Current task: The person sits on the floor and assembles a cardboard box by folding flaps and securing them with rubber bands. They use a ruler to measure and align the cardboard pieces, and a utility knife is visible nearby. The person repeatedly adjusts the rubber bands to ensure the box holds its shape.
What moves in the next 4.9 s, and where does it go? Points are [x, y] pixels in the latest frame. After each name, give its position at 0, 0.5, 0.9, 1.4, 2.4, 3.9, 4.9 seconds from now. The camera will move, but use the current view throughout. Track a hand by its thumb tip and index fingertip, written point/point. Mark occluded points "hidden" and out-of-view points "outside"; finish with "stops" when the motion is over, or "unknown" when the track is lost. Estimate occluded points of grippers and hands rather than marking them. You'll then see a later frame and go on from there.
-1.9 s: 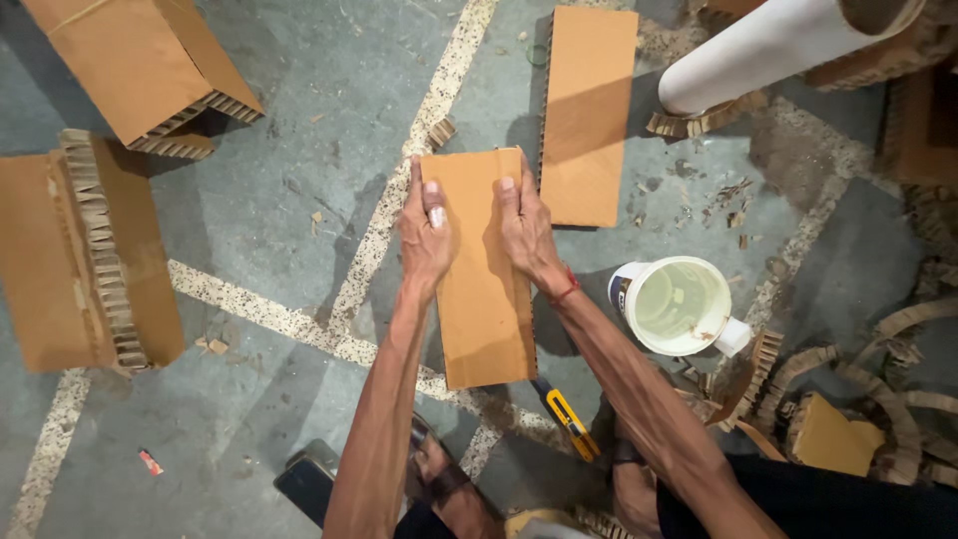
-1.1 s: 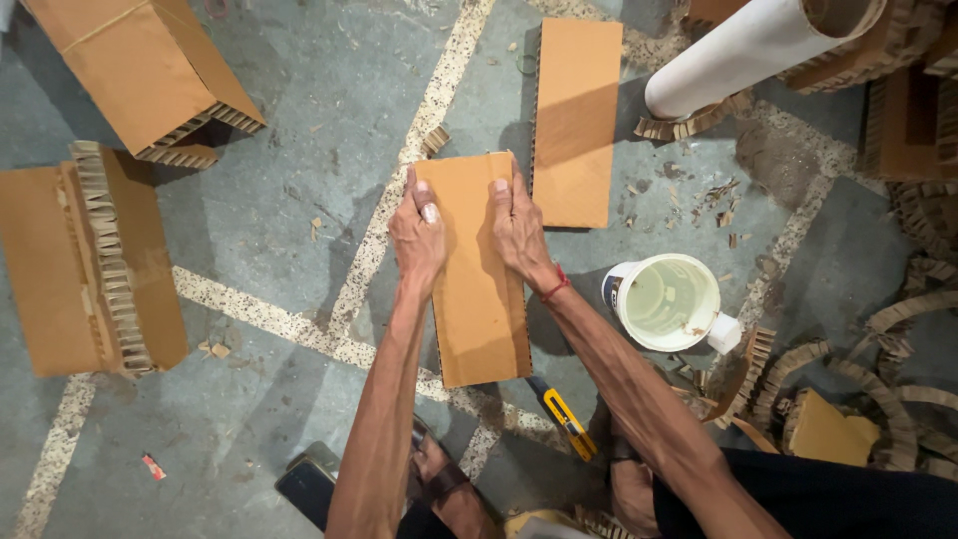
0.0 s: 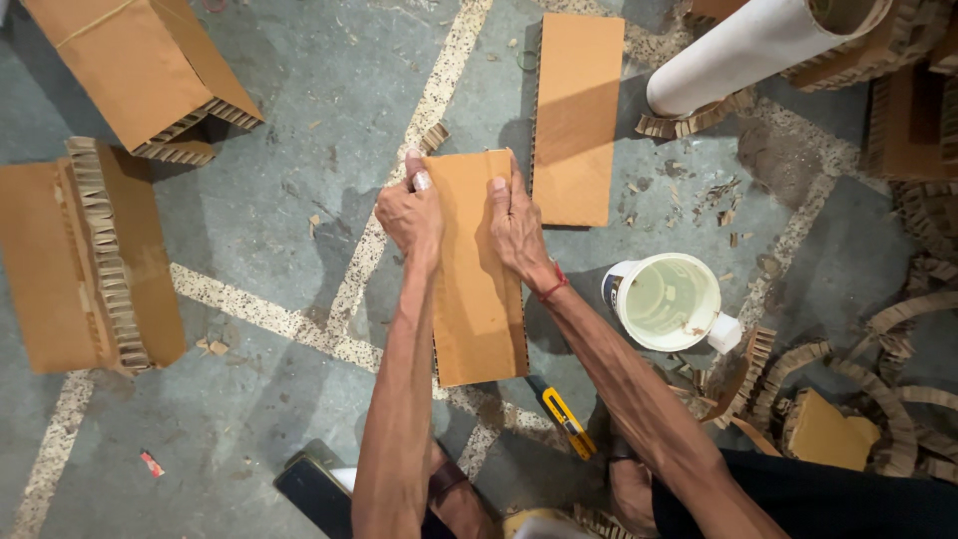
left hand: [414, 153]/[422, 197] [412, 164]/[422, 200] [417, 177]/[413, 158] [420, 193]/[407, 160] [433, 251]/[418, 228] [435, 248]/[416, 224] [426, 211]/[445, 235]
right hand: [498, 180]/[515, 150] [498, 180]/[512, 151] [498, 179]/[511, 150] [497, 178]/[511, 148] [499, 180]/[510, 151] [508, 254]/[506, 229] [505, 252]/[505, 227]

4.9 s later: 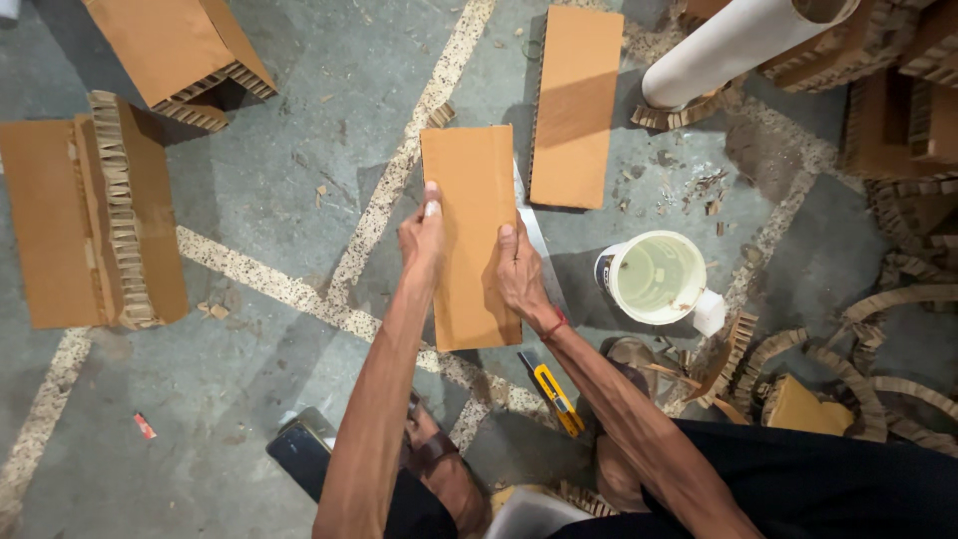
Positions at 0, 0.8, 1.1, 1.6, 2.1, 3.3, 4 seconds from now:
left hand: [432, 187]/[448, 214] [436, 242]/[410, 212] [437, 265]/[415, 232] [438, 286]/[421, 252] [439, 299]/[424, 264] [451, 323]/[430, 290] [457, 343]/[435, 304]

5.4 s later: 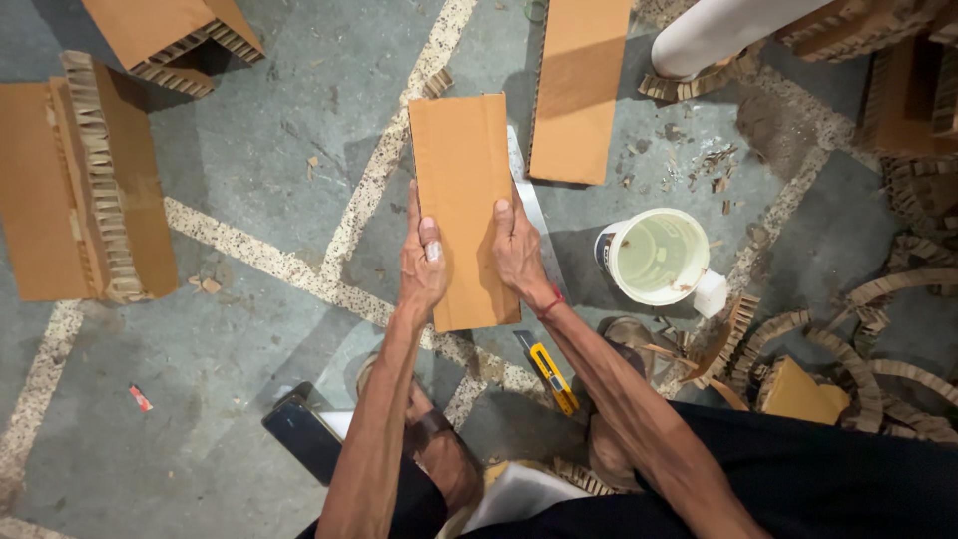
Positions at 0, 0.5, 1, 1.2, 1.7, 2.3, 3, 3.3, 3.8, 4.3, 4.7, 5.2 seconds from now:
U-shaped honeycomb cardboard channel: [465, 213] [469, 208] [474, 214] [472, 217] [472, 219] [472, 220] [458, 197] [435, 94] [456, 234] stops
left hand: [428, 218]/[413, 183] [431, 195]/[419, 177] [434, 165]/[414, 136] [428, 170]/[409, 143] [429, 153]/[400, 129] [428, 129]/[409, 106] [437, 165]/[423, 131] [255, 157]/[326, 47] [360, 295]/[402, 265] [331, 303]/[350, 267] [433, 297]/[460, 253] [660, 317]/[658, 285]
right hand: [505, 204]/[507, 178] [508, 194]/[516, 166] [511, 154]/[513, 130] [506, 153]/[511, 127] [503, 122]/[517, 97] [501, 114]/[515, 93] [528, 119]/[481, 139] [613, 87]/[519, 57] [558, 262]/[521, 249] [585, 260]/[561, 239] [725, 242]/[708, 214] [738, 357]/[728, 341]

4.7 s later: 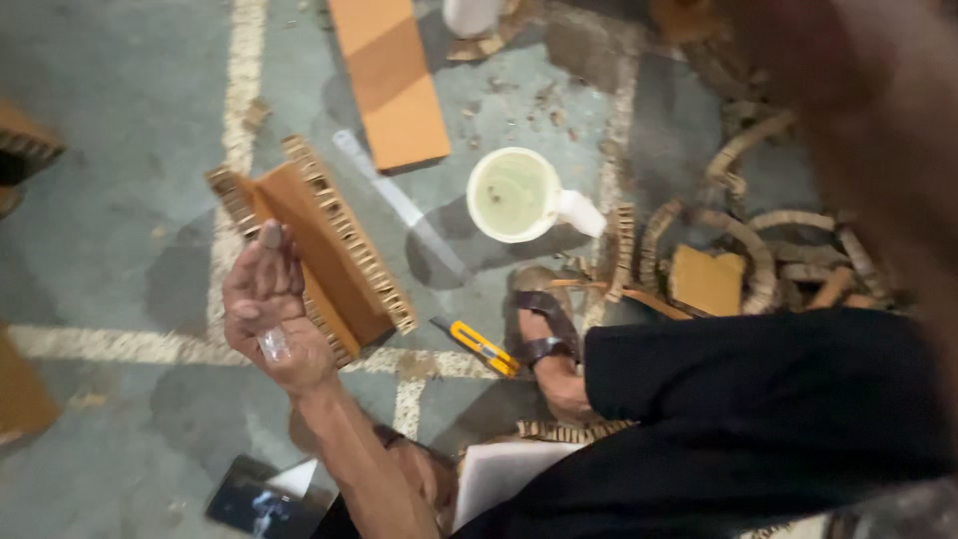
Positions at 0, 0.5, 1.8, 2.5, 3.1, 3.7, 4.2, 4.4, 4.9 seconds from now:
thin pink rubber band: hidden hidden [557, 271] [540, 287] [514, 289] [540, 269] [543, 282] [544, 266] [435, 222]
left hand: [246, 302]/[259, 251] [478, 237]/[479, 213] [540, 264]/[537, 252] [527, 276]/[530, 271] [502, 278]/[501, 272] [518, 261]/[515, 255] [554, 280]/[544, 262] [540, 263]/[534, 249] [302, 256]/[298, 203]
right hand: [471, 144]/[457, 127] [608, 253]/[596, 243] [572, 275]/[563, 282] [560, 281]/[551, 288] [568, 262]/[560, 264] [573, 261]/[565, 262] [560, 277]/[553, 276] [560, 259]/[553, 252] [565, 216]/[543, 212]

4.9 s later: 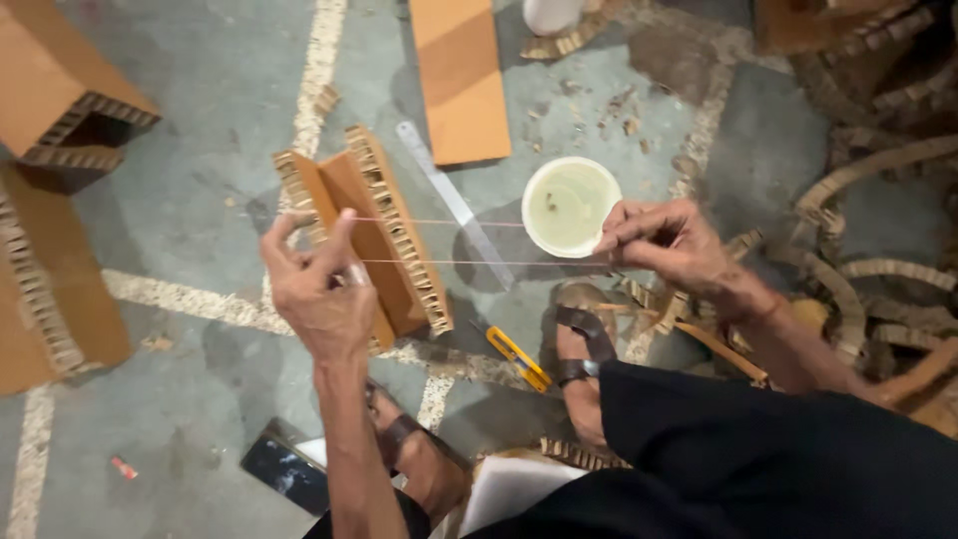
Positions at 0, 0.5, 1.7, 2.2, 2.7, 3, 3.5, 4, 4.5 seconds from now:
U-shaped honeycomb cardboard channel: [367, 240] [367, 240] [351, 223] [323, 235] [289, 245] [289, 268] [302, 319] stops
thin pink rubber band: [476, 243] [280, 79] [300, 127] [285, 152] [288, 227] [304, 277] [289, 303] [271, 315] [284, 279]
left hand: [346, 259]/[346, 211] [156, 149]/[149, 89] [248, 145]/[267, 118] [231, 179]/[232, 124] [234, 273]/[206, 203] [248, 319]/[222, 259] [214, 359]/[150, 295] [188, 366]/[127, 304] [167, 337]/[66, 290]
right hand: [615, 254]/[591, 246] [397, 65]/[397, 12] [300, 97]/[339, 110] [295, 134]/[342, 142] [316, 224]/[335, 143] [351, 267]/[353, 207] [378, 299]/[385, 202] [362, 338]/[343, 228] [384, 277]/[367, 207]

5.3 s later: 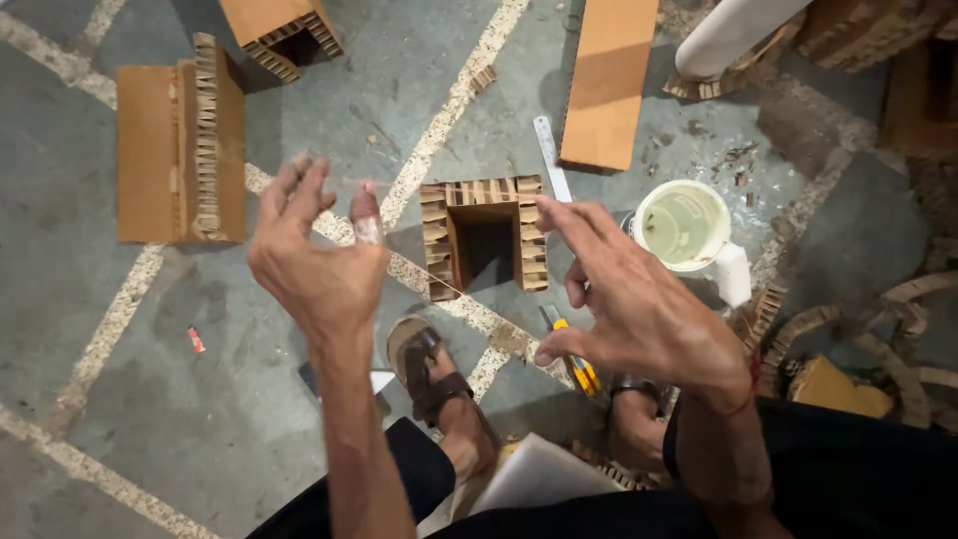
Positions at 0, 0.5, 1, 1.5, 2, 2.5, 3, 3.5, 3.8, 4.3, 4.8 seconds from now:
U-shaped honeycomb cardboard channel: [484, 237] [484, 237] [484, 237] [484, 237] [484, 237] [497, 230] [490, 241] [489, 250] [501, 230] [504, 167] [501, 127]
thin pink rubber band: [449, 255] [482, 256] [481, 228] [486, 247] [494, 260] [494, 290] [492, 288] [497, 289] [499, 289] [494, 264] [498, 233]
left hand: [368, 195]/[326, 162] [413, 335]/[391, 185] [425, 317]/[401, 175] [435, 327]/[414, 183] [433, 297]/[445, 183] [451, 230]/[468, 227] [440, 236]/[462, 243] [447, 295]/[457, 243] [453, 290]/[462, 243] [442, 250]/[461, 187] [443, 182]/[443, 170]
right hand: [538, 359]/[538, 188] [561, 333]/[578, 171] [560, 296]/[560, 159] [562, 315]/[558, 169] [559, 299]/[553, 169] [551, 280]/[528, 204] [558, 277]/[536, 199] [558, 237]/[541, 206] [566, 293]/[547, 186] [538, 285]/[546, 197] [540, 229]/[540, 175]

